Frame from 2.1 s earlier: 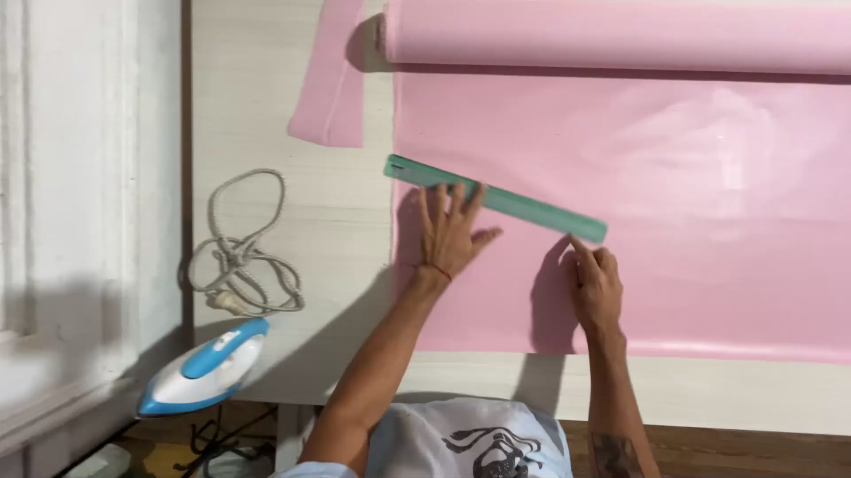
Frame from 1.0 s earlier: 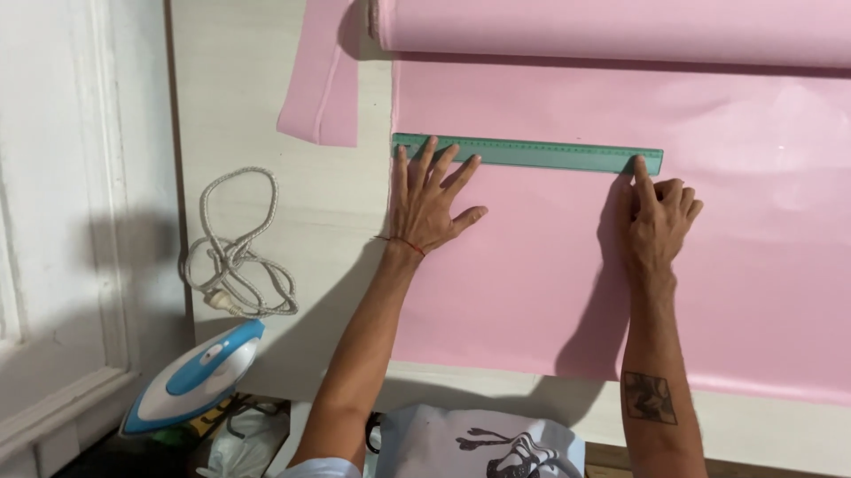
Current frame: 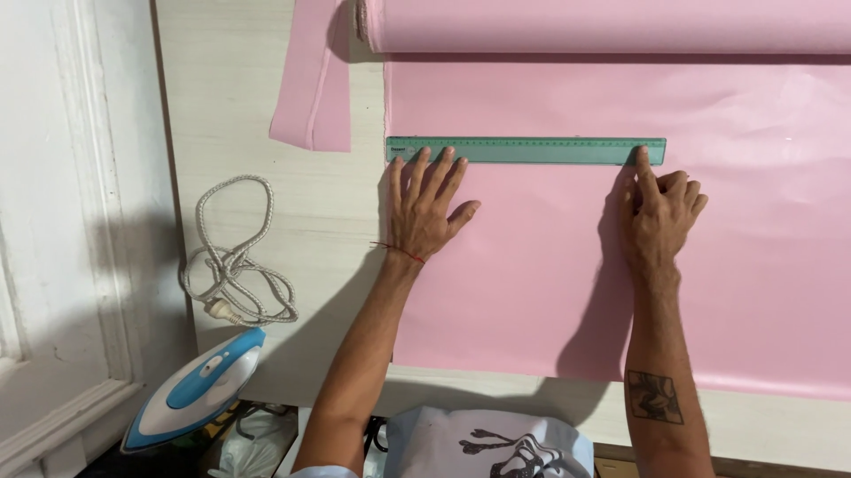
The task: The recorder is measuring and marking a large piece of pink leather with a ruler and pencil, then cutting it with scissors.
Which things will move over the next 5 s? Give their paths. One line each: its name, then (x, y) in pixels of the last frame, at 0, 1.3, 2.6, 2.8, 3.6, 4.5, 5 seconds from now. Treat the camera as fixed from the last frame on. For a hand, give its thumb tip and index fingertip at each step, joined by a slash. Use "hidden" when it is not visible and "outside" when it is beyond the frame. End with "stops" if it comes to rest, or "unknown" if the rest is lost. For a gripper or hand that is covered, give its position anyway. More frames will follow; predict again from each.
green plastic ruler: (527, 151) (525, 148) (566, 188) (642, 201) (717, 161) (726, 153) (722, 154)
black and tan pencil: hidden (620, 132) (598, 345) (663, 352) outside (849, 145) (848, 136)
left hand: (479, 203)/(462, 163) (480, 202)/(465, 160) (523, 244)/(508, 189) (593, 258)/(579, 199) (662, 240)/(641, 170) (669, 235)/(648, 164) (671, 237)/(649, 163)
right hand: (630, 183)/(640, 154) (602, 134)/(617, 132) (590, 341)/(593, 333) (656, 347)/(663, 345) (847, 250)/outside (815, 139)/(835, 138) (814, 130)/(838, 132)

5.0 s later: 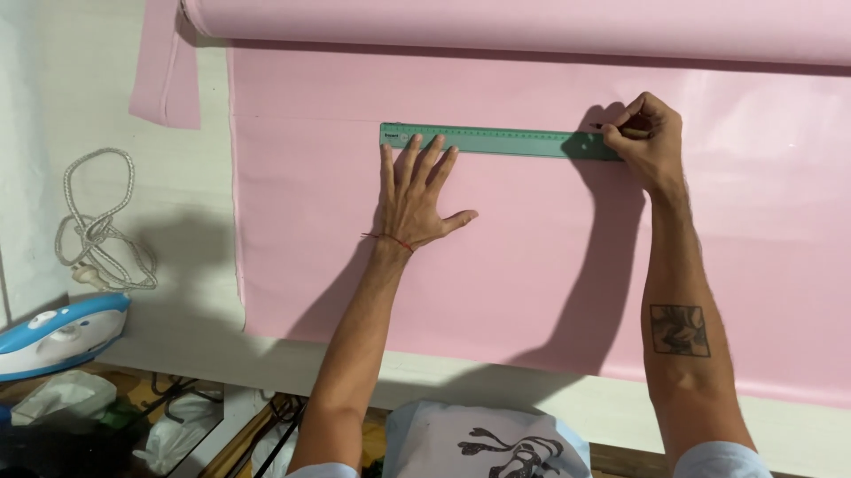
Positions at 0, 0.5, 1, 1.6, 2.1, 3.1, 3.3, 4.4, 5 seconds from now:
green plastic ruler: (513, 142) (512, 142) (516, 143) (556, 159) (710, 157) (706, 156) (706, 157) (718, 156) (721, 154)
black and tan pencil: (630, 131) (621, 132) (644, 161) (672, 197) (836, 186) (849, 210) (847, 211) (849, 157) (747, 125)
left hand: (477, 218)/(452, 148) (478, 217)/(452, 148) (479, 213)/(452, 146) (516, 231)/(494, 164) (662, 234)/(641, 164) (660, 233)/(641, 165) (660, 232)/(641, 165) (663, 232)/(645, 164) (668, 229)/(647, 161)
right hand: (607, 126)/(621, 127) (598, 131)/(614, 131) (469, 120)/(466, 107) (671, 190)/(684, 190) (835, 214)/(827, 192) (829, 213)/(824, 184) (828, 215)/(824, 184) (821, 148)/(836, 143) (721, 137)/(722, 127)

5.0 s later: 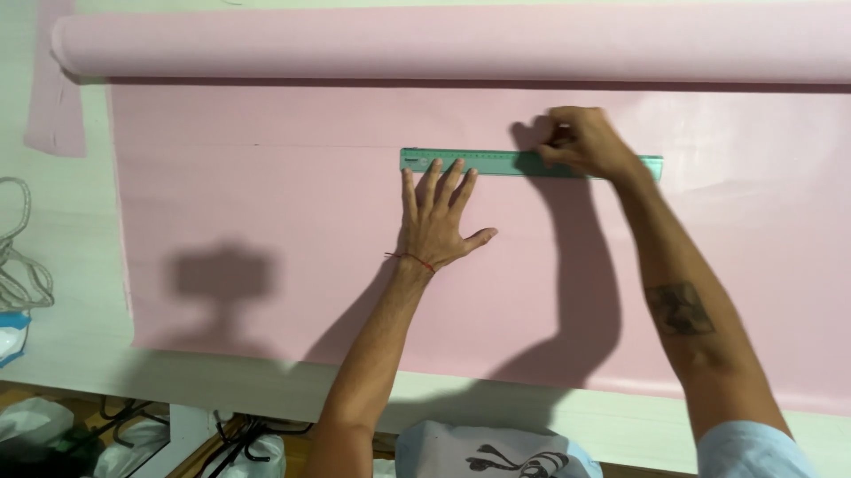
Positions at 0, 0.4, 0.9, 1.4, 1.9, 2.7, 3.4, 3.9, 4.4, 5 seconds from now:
green plastic ruler: (531, 163) (538, 166) (651, 192) (720, 180) (721, 180) (723, 177) (727, 177) (776, 199) outside outside
black and tan pencil: (560, 137) (450, 104) (767, 221) hidden hidden (849, 167) (617, 141) (848, 217) hidden hidden
left hand: (497, 233)/(470, 172) (496, 237)/(470, 172) (609, 265)/(584, 195) (674, 258)/(653, 186) (672, 258)/(651, 187) (675, 255)/(653, 184) (664, 256)/(633, 188) (724, 277)/(699, 203) outside/(842, 189) outside
right hand: (541, 148)/(541, 139) (430, 112)/(433, 110) (771, 234)/(760, 217) (832, 216)/(836, 196) (844, 216)/(848, 190) (818, 160)/(834, 160) (598, 154)/(607, 148) (845, 229)/(837, 213) outside outside

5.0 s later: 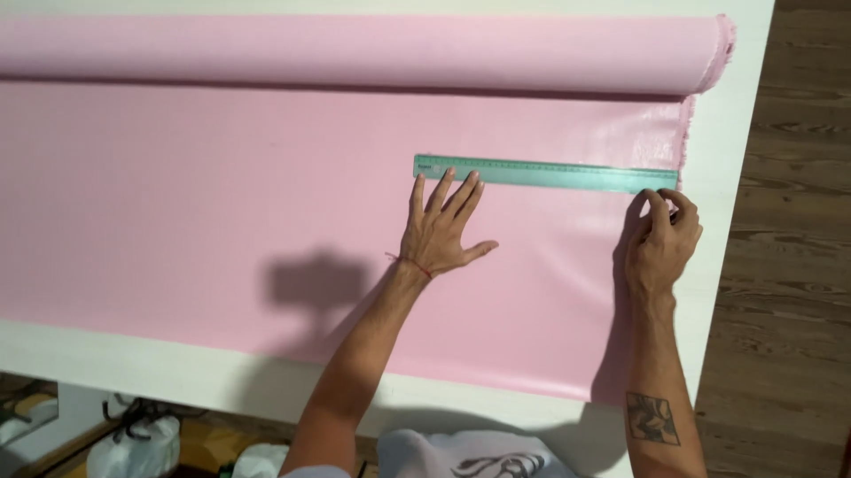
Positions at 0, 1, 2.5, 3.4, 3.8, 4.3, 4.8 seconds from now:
green plastic ruler: (547, 174) (547, 175) (548, 172) (544, 175) (548, 173) (539, 318) (459, 275)
black and tan pencil: hidden (675, 215) (615, 154) hidden hidden (768, 325) (613, 352)
left hand: (496, 247)/(478, 183) (497, 244)/(480, 181) (500, 242)/(482, 179) (502, 241)/(483, 179) (501, 245)/(482, 183) (494, 354)/(483, 303) (425, 354)/(402, 301)
right hand: (655, 212)/(646, 198) (659, 214)/(648, 192) (595, 162)/(599, 153) (479, 154)/(490, 144) (788, 180)/(802, 182) (777, 322)/(771, 312) (619, 358)/(609, 339)

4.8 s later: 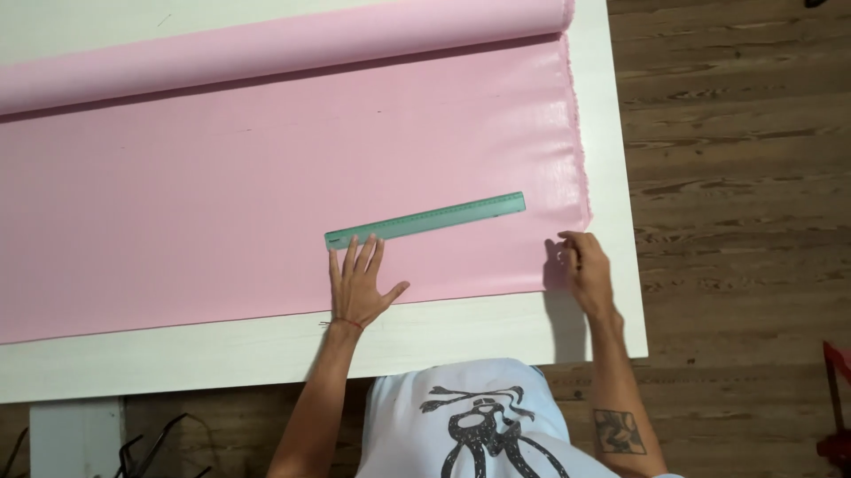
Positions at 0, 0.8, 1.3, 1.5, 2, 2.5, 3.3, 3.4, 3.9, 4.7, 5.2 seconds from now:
green plastic ruler: (427, 220) (400, 220) (395, 222) (388, 218) stops
black and tan pencil: (564, 243) (446, 192) (402, 183) stops
left hand: (408, 285)/(379, 240) (335, 317)/(305, 291) (376, 316)/(350, 288) (452, 303)/(432, 265) outside outside outside outside outside outside outside
right hand: (571, 250)/(560, 238) (454, 215)/(461, 209) (460, 221)/(460, 200) (539, 241)/(538, 219) outside/(785, 315) outside outside outside outside outside outside

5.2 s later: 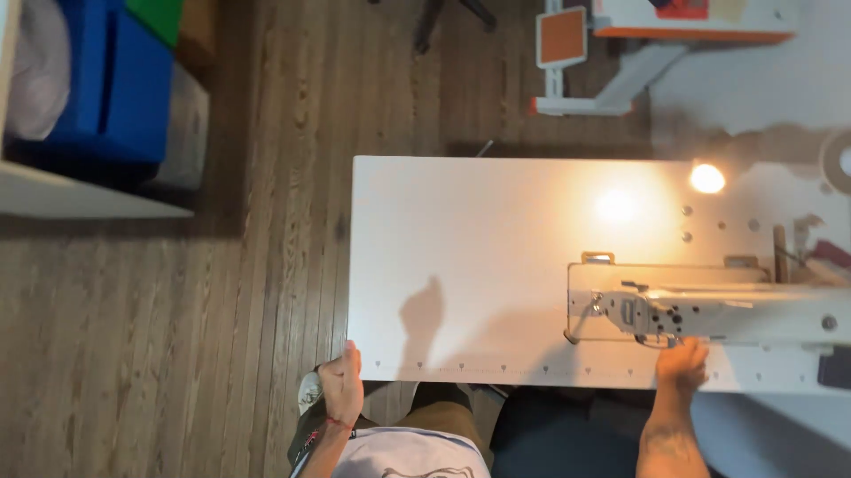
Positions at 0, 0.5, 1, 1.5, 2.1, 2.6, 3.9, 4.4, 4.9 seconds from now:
gold-handled scissors: (520, 362) (335, 393) (107, 430) outside outside outside outside outside outside
left hand: (349, 345)/(345, 377) (290, 364)/(299, 393) (122, 451)/(143, 433) outside outside outside outside outside outside
right hand: (664, 344)/(684, 340) (531, 378)/(524, 371) (174, 409)/(166, 407) outside outside outside outside outside outside

